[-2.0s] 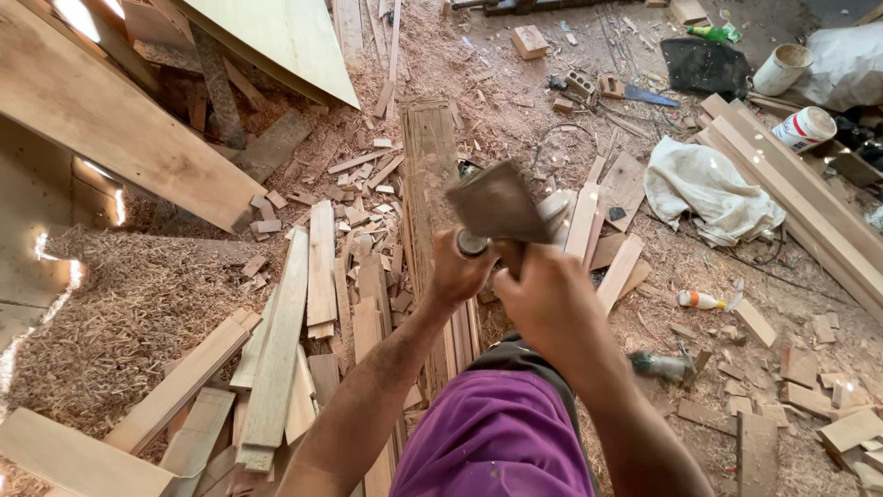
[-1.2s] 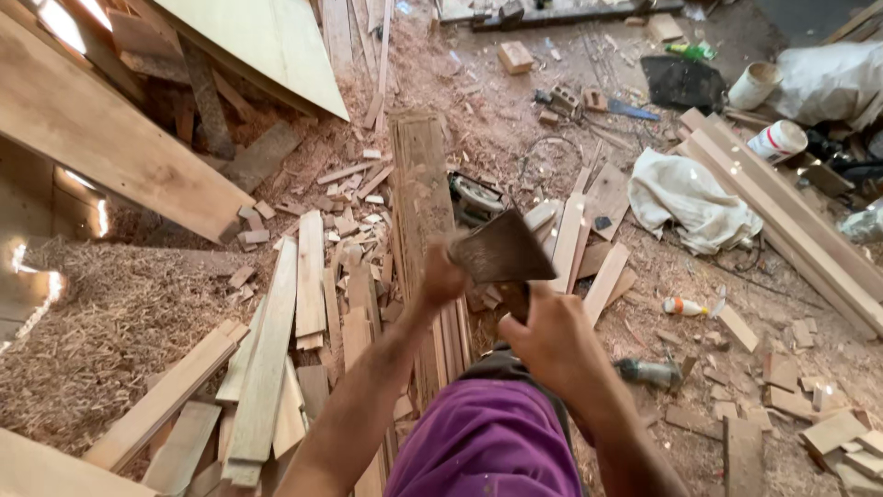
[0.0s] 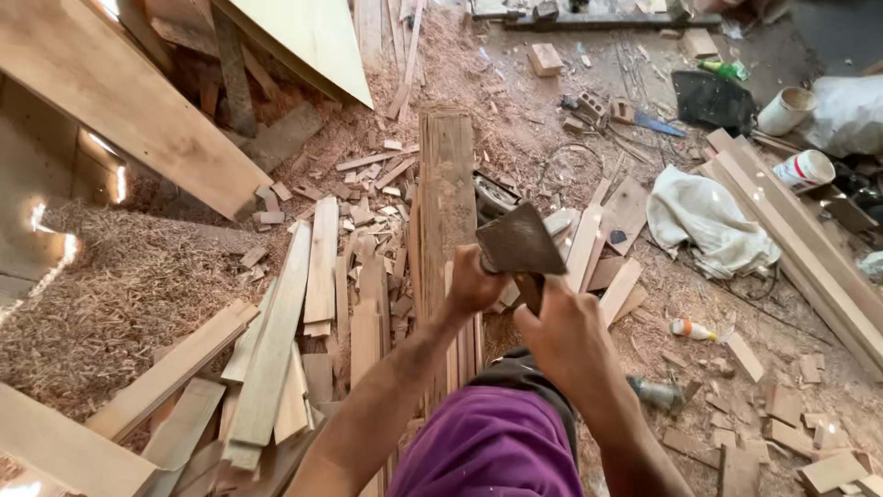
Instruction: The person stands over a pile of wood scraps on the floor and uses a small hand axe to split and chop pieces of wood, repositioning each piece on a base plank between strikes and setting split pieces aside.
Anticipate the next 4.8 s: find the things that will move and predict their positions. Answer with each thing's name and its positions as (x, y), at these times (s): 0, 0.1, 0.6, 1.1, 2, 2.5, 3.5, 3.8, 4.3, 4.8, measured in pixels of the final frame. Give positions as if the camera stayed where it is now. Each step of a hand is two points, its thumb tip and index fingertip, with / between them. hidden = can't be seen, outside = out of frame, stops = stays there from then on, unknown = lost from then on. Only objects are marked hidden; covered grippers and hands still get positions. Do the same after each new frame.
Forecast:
small hand axe with wooden handle: (530, 279) (539, 291) (559, 296) (513, 261) (522, 254) (557, 351) (572, 332) (494, 276) (562, 295) (495, 287)
chisel with gray-topped wooden handle: (486, 264) (492, 263) (481, 233) (484, 238) (488, 247) (472, 182) (468, 256) (452, 269) (451, 257) hidden
left hand: (518, 260)/(514, 257) (519, 260)/(516, 258) (504, 234)/(496, 241) (520, 234)/(523, 236) (519, 242)/(517, 250) (498, 195)/(492, 183) (496, 249)/(481, 263) (482, 263)/(488, 263) (478, 255)/(469, 264) (477, 267)/(481, 264)
right hand: (532, 314)/(541, 278) (527, 300)/(540, 281) (543, 319)/(563, 300) (506, 280)/(515, 281) (514, 279)/(524, 271) (531, 355)/(539, 357) (543, 340)/(554, 340) (501, 293)/(508, 274) (547, 314)/(552, 304) (496, 310)/(504, 290)

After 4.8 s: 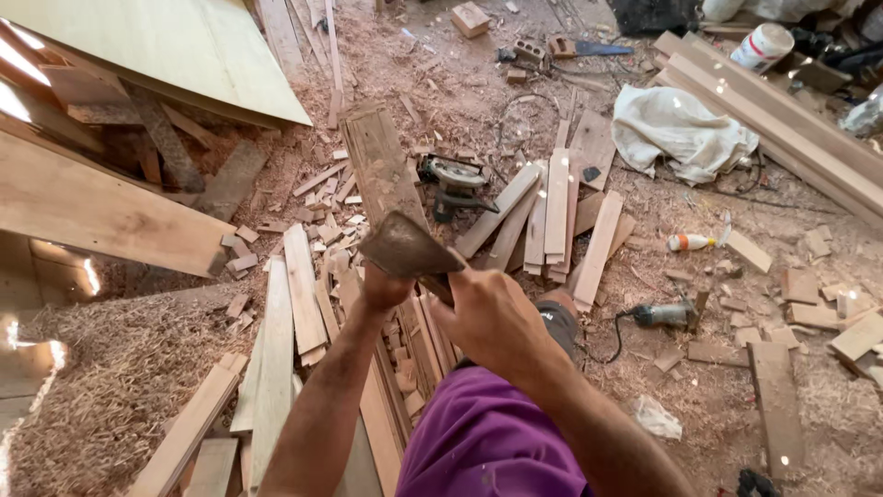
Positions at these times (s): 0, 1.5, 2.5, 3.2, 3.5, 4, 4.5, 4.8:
small hand axe with wooden handle: (433, 277) (465, 263) (452, 278) (498, 275) (429, 272) (426, 277) (481, 269) (421, 268)
chisel with gray-topped wooden handle: hidden (397, 207) (392, 237) (426, 243) (419, 240) (408, 236) (396, 232) (392, 223)
left hand: (425, 258)/(427, 254) (419, 196)/(419, 203) (424, 226)/(427, 235) (453, 241)/(450, 243) (441, 260)/(445, 251) (420, 243)/(430, 243) (421, 219)/(427, 220) (420, 234)/(425, 233)
right hand: (439, 300)/(445, 277) (461, 290)/(467, 260) (462, 312)/(464, 296) (487, 296)/(499, 292) (432, 292)/(444, 279) (434, 299)/(448, 274) (473, 292)/(483, 272) (435, 279)/(442, 264)

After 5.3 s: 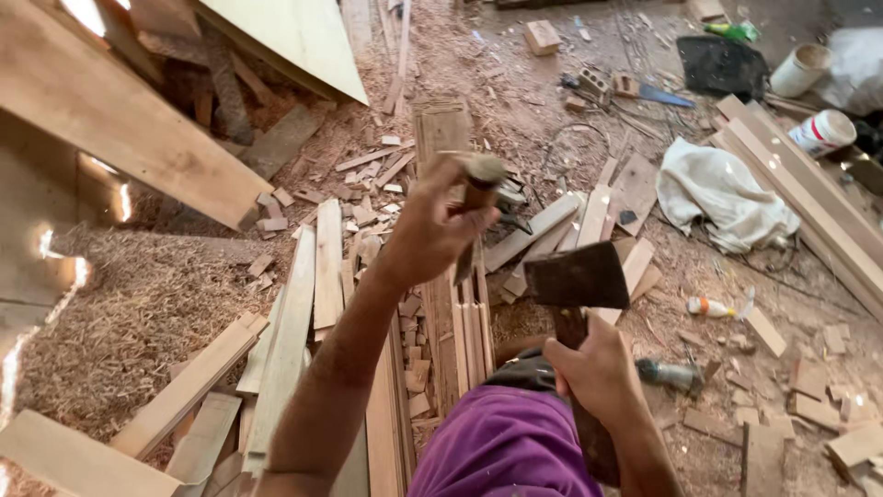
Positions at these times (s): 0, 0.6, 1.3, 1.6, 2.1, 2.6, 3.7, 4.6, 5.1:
small hand axe with wooden handle: (574, 331) (571, 321) (473, 232) (497, 240) (518, 257) (529, 265) (528, 290) (494, 279) (512, 306)
chisel with gray-topped wooden handle: (475, 207) (451, 230) (455, 226) (456, 225) (459, 223) (448, 232) (477, 222) (471, 215) (467, 212)
left hand: (493, 215)/(486, 182) (479, 214)/(474, 234) (487, 219)/(490, 217) (499, 213)/(504, 214) (489, 215)/(496, 225) (473, 231)/(473, 239) (502, 228)/(492, 240) (495, 256)/(499, 252) (497, 221)/(489, 223)
right hand: (545, 342)/(552, 343) (545, 332)/(557, 331) (475, 249)/(485, 240) (493, 264)/(504, 242) (517, 289)/(530, 262) (522, 291)/(535, 280) (526, 323)/(542, 296) (498, 306)/(504, 292) (515, 342)/(522, 313)

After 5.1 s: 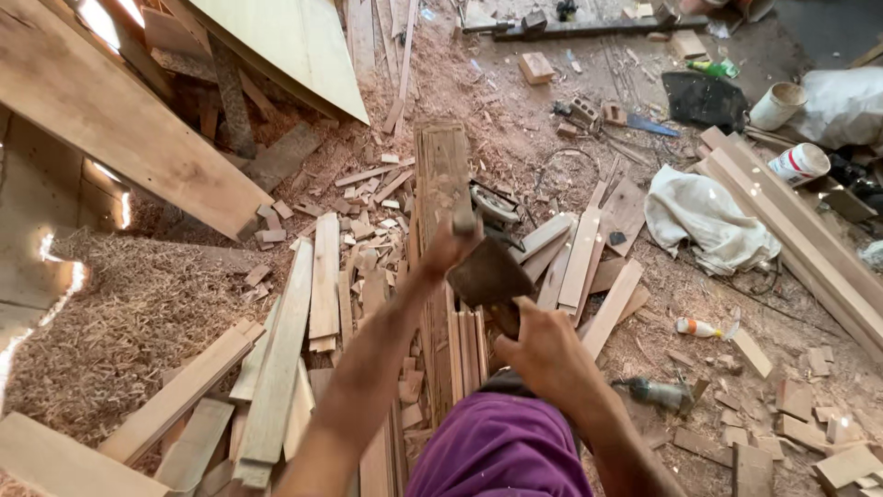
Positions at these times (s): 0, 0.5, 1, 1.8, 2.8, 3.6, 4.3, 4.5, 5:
small hand axe with wooden handle: (505, 312) (497, 272) (543, 297) (557, 341) (476, 292) (439, 332) (441, 345) (441, 350) (430, 356)
chisel with gray-topped wooden handle: (464, 225) (474, 274) (469, 274) (488, 343) (443, 331) (422, 370) (336, 457) (336, 437) hidden
left hand: (492, 234)/(484, 236) (506, 265)/(504, 258) (492, 272)/(485, 278) (531, 333)/(504, 321) (479, 331)/(446, 300) (435, 366)/(400, 339) (354, 462)/(336, 454) (354, 448)/(352, 440) (358, 412)/(360, 407)
right hand: (508, 346)/(515, 320) (501, 297)/(509, 281) (534, 318)/(550, 304) (542, 363)/(535, 347) (458, 292)/(449, 283) (422, 333)/(410, 330) (422, 349)/(400, 336) (422, 352)/(402, 342) (420, 366)/(401, 358)

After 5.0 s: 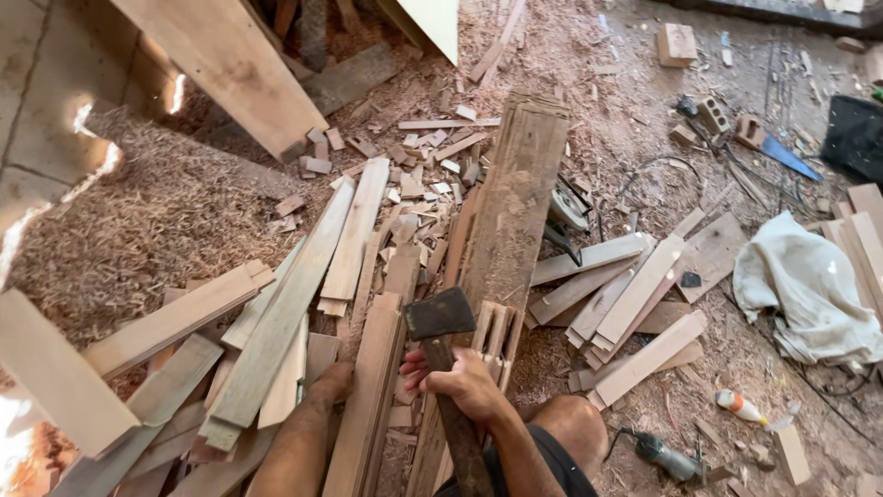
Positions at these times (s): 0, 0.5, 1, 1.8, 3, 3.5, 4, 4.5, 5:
small hand axe with wooden handle: (444, 373) (445, 374) (568, 386) (556, 424) (551, 414) (698, 396) (591, 351) (543, 316) (673, 393)
narrow chisel with brown wooden handle: hidden hidden (346, 311) (533, 264) (524, 275) (507, 267) (528, 294) (520, 341) (512, 391)
left hand: (356, 375)/(360, 369) (356, 387)/(347, 372) (357, 264)/(345, 280) (554, 278)/(556, 261) (563, 270)/(543, 296) (547, 265)/(534, 288) (567, 295)/(553, 302) (554, 303)/(555, 297) (550, 376)/(523, 379)
right hand: (430, 383)/(412, 361) (429, 384)/(412, 361) (554, 379)/(537, 358) (538, 402)/(532, 389) (529, 397)/(527, 385) (646, 388)/(665, 369) (583, 386)/(596, 347) (537, 351)/(558, 320) (630, 414)/(655, 373)

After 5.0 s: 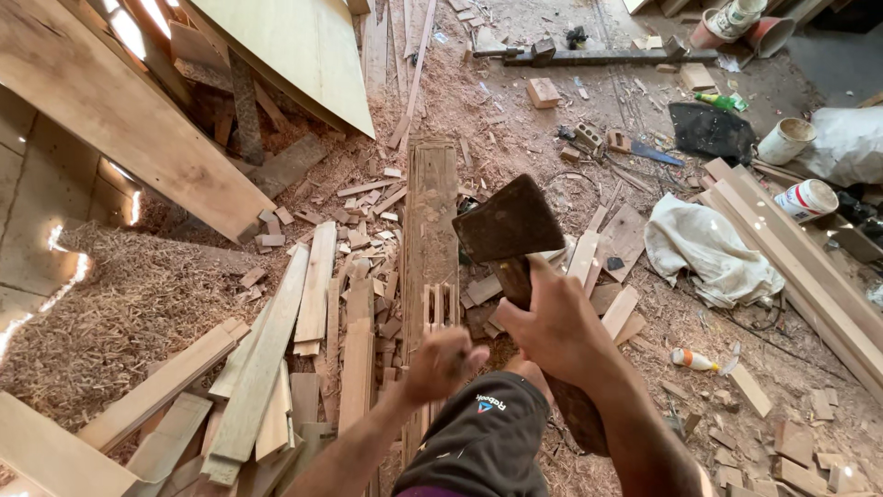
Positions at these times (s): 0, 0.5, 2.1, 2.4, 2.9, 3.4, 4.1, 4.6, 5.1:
small hand axe with wooden handle: (524, 283) (479, 273) (529, 355) (501, 368) (518, 383) (505, 371) (575, 280) (477, 290) (473, 211)
narrow chisel with brown wooden handle: (457, 356) (438, 290) (448, 373) (447, 367) (365, 280) (414, 254) (451, 272) (450, 243) (448, 219)
left hand: (480, 333)/(464, 346) (464, 287)/(458, 298) (473, 372)/(451, 372) (470, 384)/(462, 386) (398, 280)/(389, 292) (437, 233)/(436, 259) (473, 253)/(463, 278) (483, 270)/(485, 272) (466, 215)/(468, 222)
right hand: (501, 302)/(515, 278) (473, 307)/(482, 313) (502, 356)/(506, 358) (487, 366)/(489, 373) (501, 371)/(501, 376) (487, 370)/(492, 373) (538, 295)/(550, 295) (482, 319)/(488, 295) (470, 228)/(478, 215)

